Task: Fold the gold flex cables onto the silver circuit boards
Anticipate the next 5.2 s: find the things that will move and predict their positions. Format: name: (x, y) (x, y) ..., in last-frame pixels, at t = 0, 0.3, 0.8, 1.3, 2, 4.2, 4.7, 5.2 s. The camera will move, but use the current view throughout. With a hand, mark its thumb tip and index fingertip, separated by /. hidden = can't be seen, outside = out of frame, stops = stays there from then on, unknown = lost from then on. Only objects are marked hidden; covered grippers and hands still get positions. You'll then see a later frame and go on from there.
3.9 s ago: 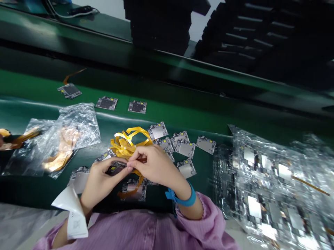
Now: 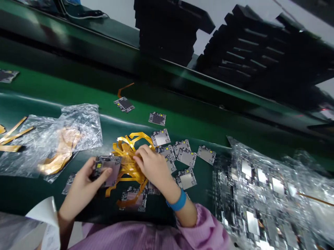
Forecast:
silver circuit board: (107, 171) (99, 167) (120, 171) (127, 173) (136, 176) hidden hidden (249, 195)
gold flex cable: hidden (125, 148) (141, 157) (154, 170) (168, 175) hidden hidden (280, 211)
clear plastic tray: (315, 179) (315, 179) (315, 179) (315, 179) (315, 179) outside outside outside
left hand: (111, 168)/(105, 165) (104, 162)/(97, 161) (127, 167)/(122, 157) (137, 174)/(130, 170) (147, 180)/(137, 180) unknown
right hand: (134, 157)/(136, 156) (128, 152)/(129, 153) (145, 160)/(151, 161) (163, 170)/(155, 168) (159, 171)/(157, 177) outside outside outside

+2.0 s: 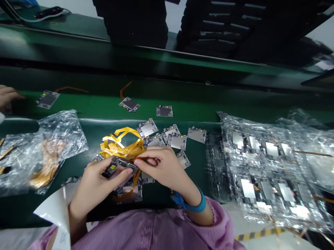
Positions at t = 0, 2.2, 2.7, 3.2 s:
silver circuit board: (119, 169) hidden hidden (237, 162)
gold flex cable: (148, 160) hidden hidden (270, 171)
clear plastic tray: (315, 146) outside outside (303, 196)
right hand: (137, 159)/(138, 165) (333, 174)/outside outside (302, 247)/(285, 238)

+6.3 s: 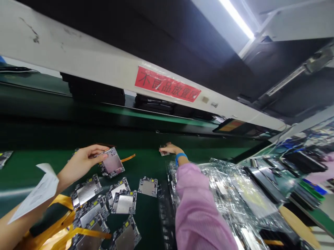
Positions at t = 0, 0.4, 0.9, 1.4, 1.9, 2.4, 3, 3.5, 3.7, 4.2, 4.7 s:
silver circuit board: (111, 162) (101, 185) (178, 179) (183, 185) (180, 184) stops
silver circuit board: (165, 150) (144, 230) outside outside outside outside outside outside outside outside outside
gold flex cable: (128, 158) (129, 172) (191, 178) (194, 185) stops
gold flex cable: hidden hidden hidden hidden hidden hidden hidden (21, 206) (20, 207) outside outside
left hand: (109, 155)/(110, 150) (99, 178)/(99, 176) (177, 168)/(172, 167) (184, 176)/(180, 172) (180, 176)/(171, 159) outside/(78, 242) outside outside outside outside outside
right hand: (161, 149)/(164, 147) outside/(140, 207) outside outside outside outside/(88, 243) outside (24, 202)/(23, 198) (27, 198)/(26, 201) outside outside

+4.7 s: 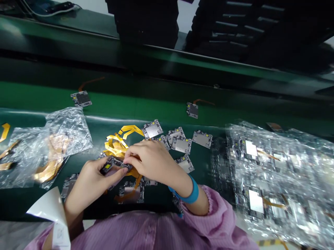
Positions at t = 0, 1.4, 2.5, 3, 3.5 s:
silver circuit board: (115, 167) (116, 170) (307, 223) (278, 167) (267, 162)
circuit board with gold cable: (193, 110) (193, 110) (193, 110) (225, 119) (206, 113)
left hand: (126, 169)/(118, 172) (127, 169)/(119, 173) (242, 155)/(228, 153) (228, 123)/(226, 116) (218, 108)/(209, 106)
right hand: (126, 158)/(129, 161) (130, 160)/(132, 165) outside/(329, 224) (289, 158)/(284, 158) (271, 153)/(270, 153)

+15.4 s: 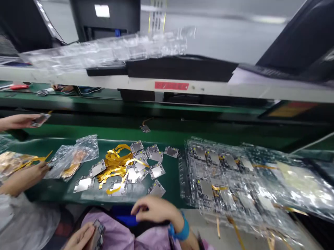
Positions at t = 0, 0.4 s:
right hand: (136, 219)/(132, 214) (129, 162)/(127, 159)

